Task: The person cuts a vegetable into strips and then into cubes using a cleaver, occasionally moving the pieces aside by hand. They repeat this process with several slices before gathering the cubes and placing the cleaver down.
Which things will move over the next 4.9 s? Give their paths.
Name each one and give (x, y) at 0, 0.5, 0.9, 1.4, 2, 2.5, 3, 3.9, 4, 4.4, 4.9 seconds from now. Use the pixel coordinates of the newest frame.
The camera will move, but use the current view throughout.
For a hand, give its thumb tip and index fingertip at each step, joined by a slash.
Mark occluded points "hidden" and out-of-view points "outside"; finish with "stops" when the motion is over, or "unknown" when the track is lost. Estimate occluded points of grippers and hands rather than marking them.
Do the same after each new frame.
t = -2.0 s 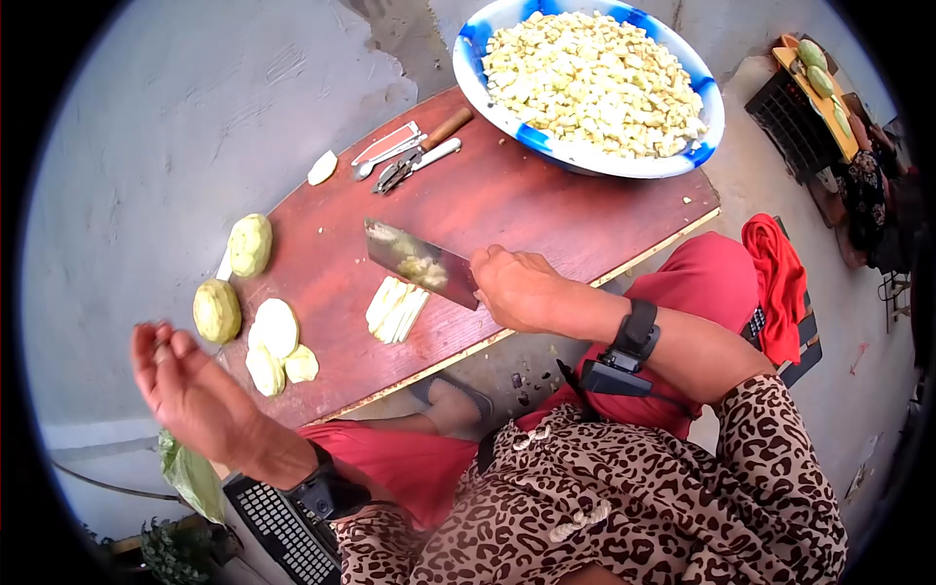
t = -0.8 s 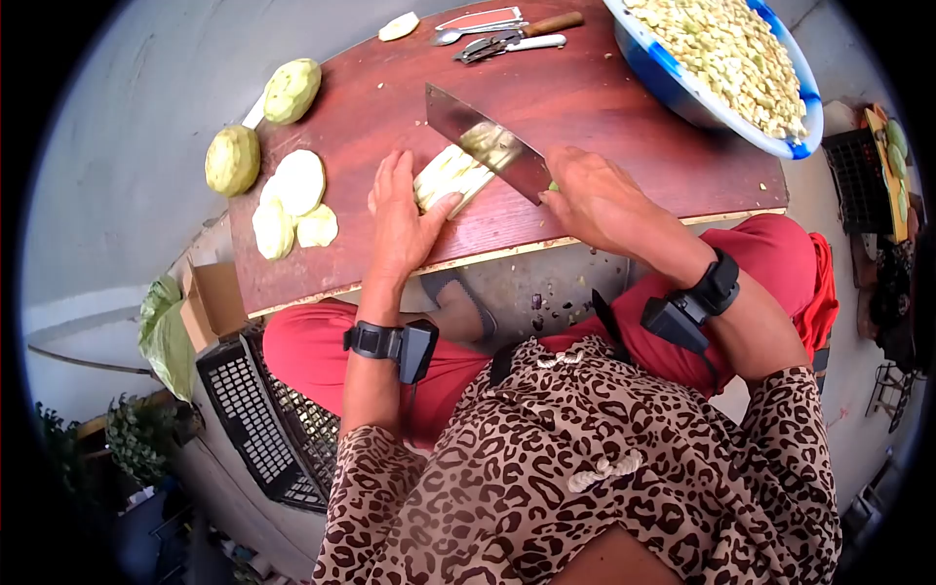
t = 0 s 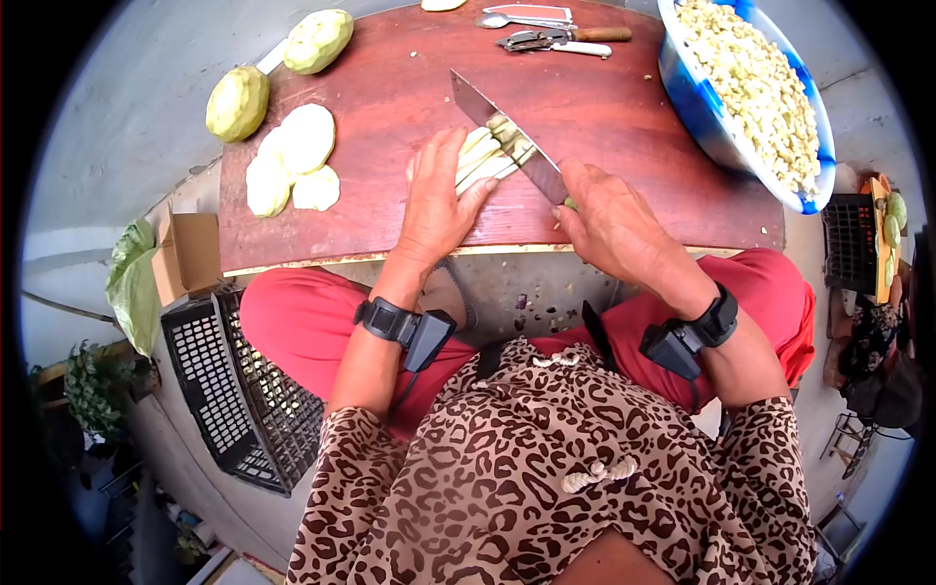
bunch of pale vegetable strips: (469, 161) (469, 161) (476, 159) (482, 162) (487, 160) (493, 160) (494, 163) (504, 171) (504, 171) (508, 171) (498, 163)
left hand: (488, 180)/(463, 131) (462, 197)/(455, 178) (472, 182)/(469, 174) (498, 187)/(471, 128) (475, 170)/(467, 139) (499, 181)/(471, 126) (496, 185)/(477, 139) (512, 198)/(484, 138) (509, 195)/(479, 137) (505, 194)/(485, 138) (486, 178)/(474, 139)

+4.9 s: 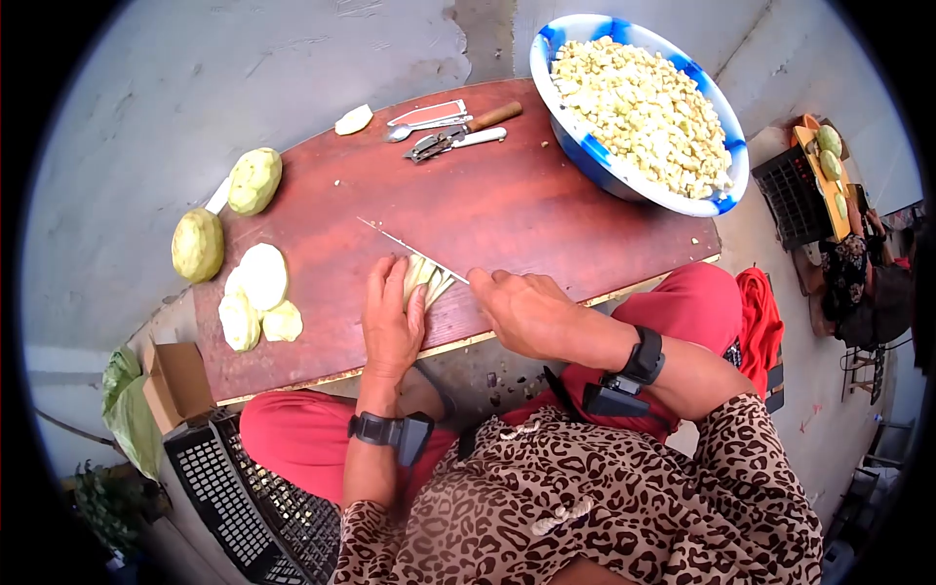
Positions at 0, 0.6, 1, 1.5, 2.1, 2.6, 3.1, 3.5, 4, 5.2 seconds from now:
left hand: (420, 289)/(402, 258) (418, 282)/(406, 259) (438, 302)/(403, 256) (427, 300)/(404, 261) (443, 304)/(418, 265) (443, 303)/(425, 268) (447, 298)/(421, 264) (453, 303)/(420, 263) (447, 311)/(412, 265) (449, 298)/(417, 261)

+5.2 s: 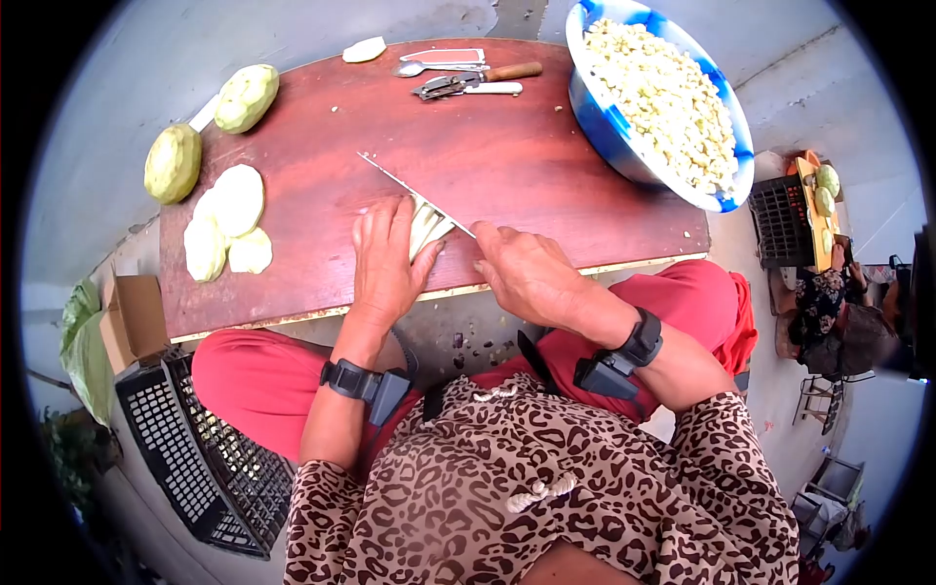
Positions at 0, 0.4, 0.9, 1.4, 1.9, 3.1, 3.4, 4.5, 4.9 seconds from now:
left hand: (436, 244)/(408, 198) (437, 249)/(407, 199) (435, 243)/(397, 194) (429, 259)/(393, 199) (406, 264)/(387, 215) (436, 238)/(403, 196) (437, 239)/(404, 195) (428, 242)/(407, 200) (435, 250)/(406, 201)

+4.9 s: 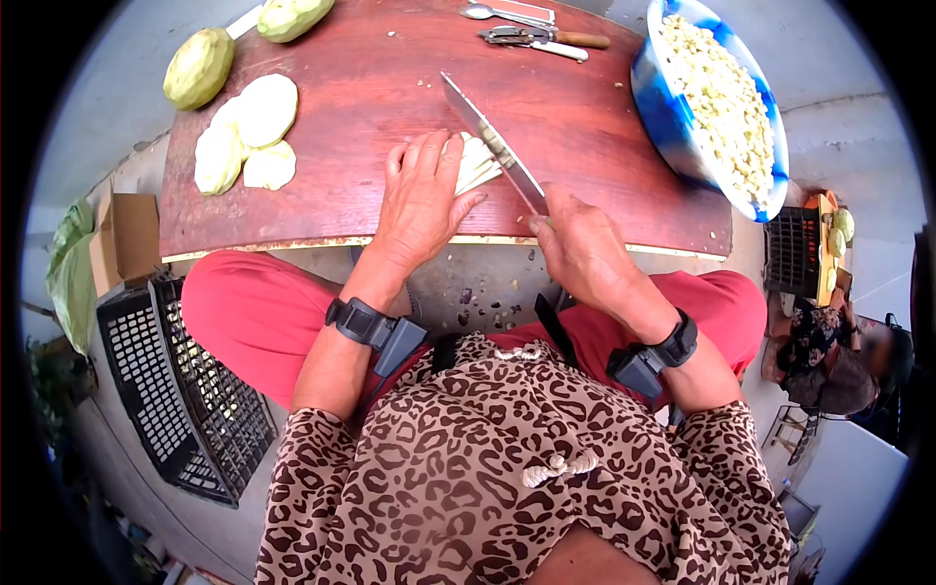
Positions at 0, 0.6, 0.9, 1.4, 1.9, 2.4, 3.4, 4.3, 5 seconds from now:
steel cleaver with green handle: (500, 149) (492, 151) (503, 140) (493, 148) (490, 152) (492, 144) (478, 156) (480, 153) (465, 154)
left hand: (477, 195)/(457, 137) (483, 183)/(453, 133) (483, 188)/(448, 129) (476, 186)/(451, 134) (479, 187)/(457, 140) (483, 197)/(446, 133) (471, 190)/(446, 138) (464, 197)/(434, 139) (466, 195)/(437, 144)
right hand: (537, 226)/(551, 215) (533, 230)/(543, 213) (542, 222)/(555, 207) (539, 231)/(554, 220) (543, 234)/(557, 226) (529, 222)/(548, 211) (523, 236)/(544, 225) (529, 241)/(542, 216) (512, 231)/(525, 217)

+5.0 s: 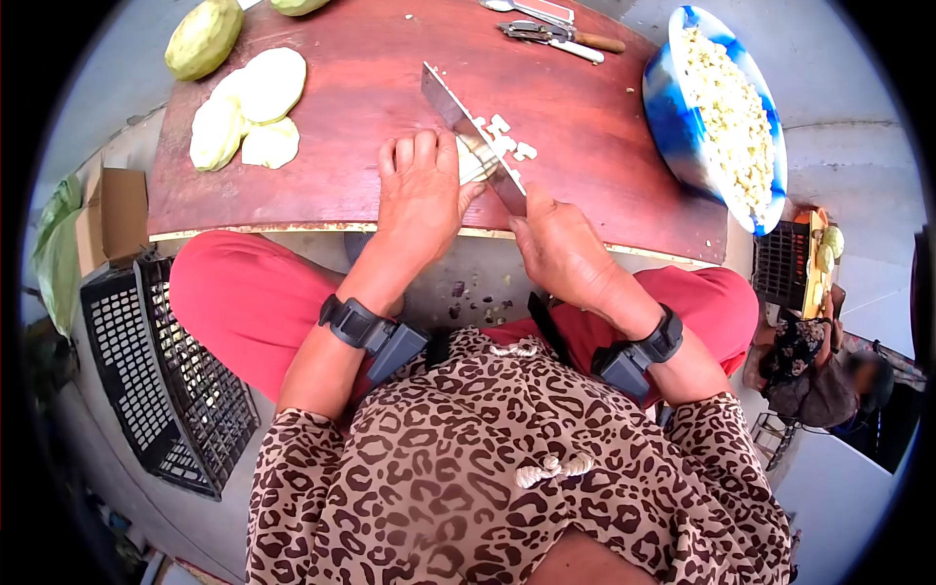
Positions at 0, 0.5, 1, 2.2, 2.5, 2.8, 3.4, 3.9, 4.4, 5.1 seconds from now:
steel cleaver with green handle: (478, 146) (484, 152) (467, 152) (490, 142) (485, 143) (487, 144) (466, 162) (487, 145) (482, 148) (491, 141)
left hand: (473, 188)/(448, 133) (463, 189)/(437, 133) (460, 190)/(441, 142) (459, 179)/(440, 126) (456, 180)/(443, 128) (458, 183)/(446, 131) (460, 190)/(445, 151) (465, 188)/(446, 135) (466, 186)/(447, 134) (458, 186)/(430, 132)
right hand: (520, 228)/(535, 214) (528, 243)/(546, 229) (518, 237)/(524, 225) (533, 232)/(548, 219) (531, 230)/(548, 222) (533, 235)/(549, 225) (538, 249)/(539, 228) (540, 251)/(553, 225) (529, 243)/(546, 228) (529, 240)/(548, 219)

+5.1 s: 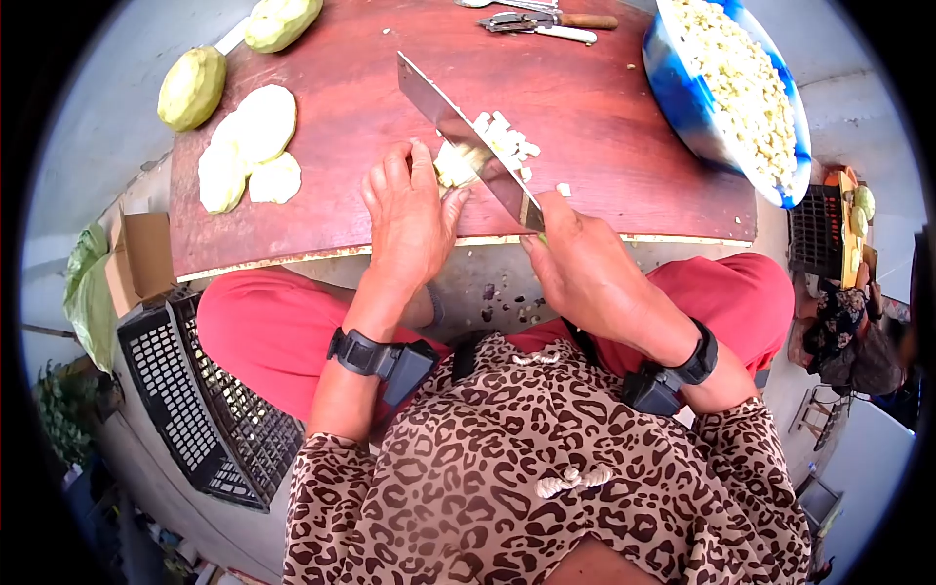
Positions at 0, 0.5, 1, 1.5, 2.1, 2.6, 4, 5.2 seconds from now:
steel cleaver with green handle: (475, 148) (463, 162) (453, 160) (465, 167) (469, 151) (457, 171) (439, 159) (468, 135)
bunch of pale vegetable strips: (450, 167) (454, 172) (451, 173) (448, 173) (450, 170) (443, 177) (440, 183) hidden
left hand: (459, 195)/(421, 145) (455, 195)/(435, 153) (448, 195)/(430, 153) (449, 197)/(424, 147) (443, 193)/(430, 168) (443, 186)/(434, 177) (438, 198)/(431, 187) (455, 147)/(420, 123)
right hand: (530, 244)/(547, 219) (525, 253)/(540, 231) (521, 246)/(522, 227) (529, 239)/(536, 223) (524, 237)/(537, 218) (516, 254)/(530, 236) (501, 240)/(513, 218) (499, 213)/(503, 176)

